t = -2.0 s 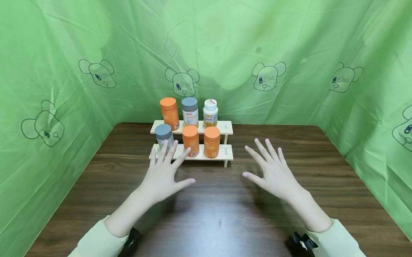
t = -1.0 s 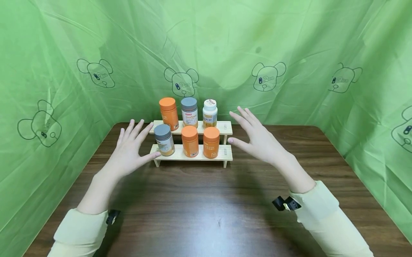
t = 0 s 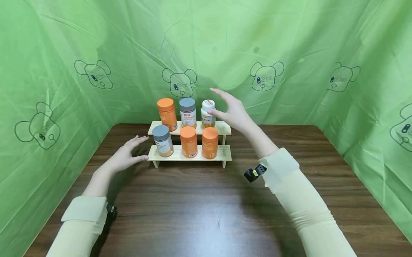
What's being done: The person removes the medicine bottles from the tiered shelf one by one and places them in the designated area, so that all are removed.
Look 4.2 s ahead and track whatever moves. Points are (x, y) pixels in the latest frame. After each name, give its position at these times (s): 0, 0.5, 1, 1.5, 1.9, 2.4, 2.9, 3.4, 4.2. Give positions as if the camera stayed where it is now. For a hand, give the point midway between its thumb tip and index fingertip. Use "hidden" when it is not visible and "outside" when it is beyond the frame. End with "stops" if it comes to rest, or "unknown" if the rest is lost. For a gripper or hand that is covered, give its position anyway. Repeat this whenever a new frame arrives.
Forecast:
small white bottle with yellow label: (208, 114) (208, 114) (209, 114) (210, 114) (216, 113) (231, 113) (244, 116) (252, 124) (249, 132)
right hand: (208, 99) (205, 102) (206, 102) (207, 102) (214, 100) (230, 99) (244, 103) (253, 113) (251, 123)

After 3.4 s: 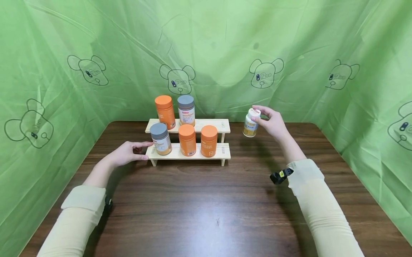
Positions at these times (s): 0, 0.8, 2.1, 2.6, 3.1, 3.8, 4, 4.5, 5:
small white bottle with yellow label: (252, 123) (249, 130) stops
right hand: (252, 111) (250, 121) (252, 116) (250, 108) (243, 98) (226, 91) (217, 91) (200, 92) (188, 96)

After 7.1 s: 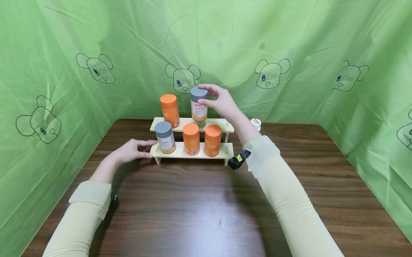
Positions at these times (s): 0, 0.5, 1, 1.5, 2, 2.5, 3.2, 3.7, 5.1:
gray-capped bottle with white and orange label: (199, 104) (208, 99) (217, 96) (228, 98) (243, 98) (256, 100) (274, 107) (279, 114) (271, 132)
right hand: (197, 92) (207, 87) (217, 82) (230, 84) (246, 85) (262, 87) (280, 96) (284, 104) (274, 124)

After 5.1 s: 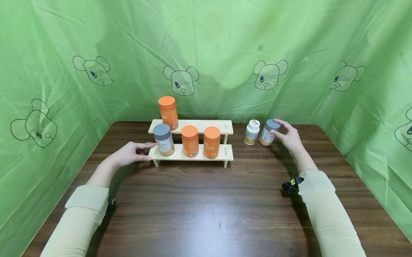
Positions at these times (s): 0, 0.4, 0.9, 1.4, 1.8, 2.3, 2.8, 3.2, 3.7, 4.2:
right hand: (272, 125) (273, 125) (274, 124) (274, 119) (271, 112) (264, 104) (253, 94) (237, 88) (216, 86) (192, 89)

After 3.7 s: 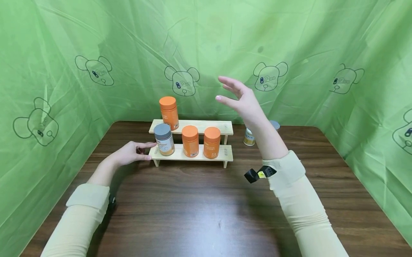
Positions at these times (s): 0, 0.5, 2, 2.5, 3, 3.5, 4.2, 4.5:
tall orange bottle: (169, 113) (169, 113) (169, 113) (169, 113) (169, 113) (172, 112) (173, 106) (175, 104)
right hand: (217, 87) (193, 89) (166, 104) (165, 104) (166, 104) (169, 101) (171, 93) (173, 91)

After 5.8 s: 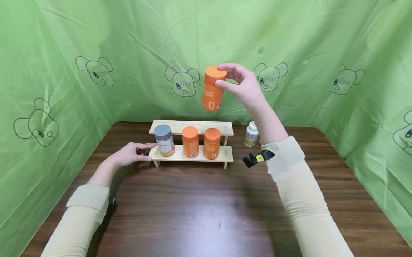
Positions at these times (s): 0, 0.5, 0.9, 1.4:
tall orange bottle: (214, 89) (231, 88) (245, 89) (262, 92)
right hand: (217, 74) (236, 74) (251, 76) (270, 80)

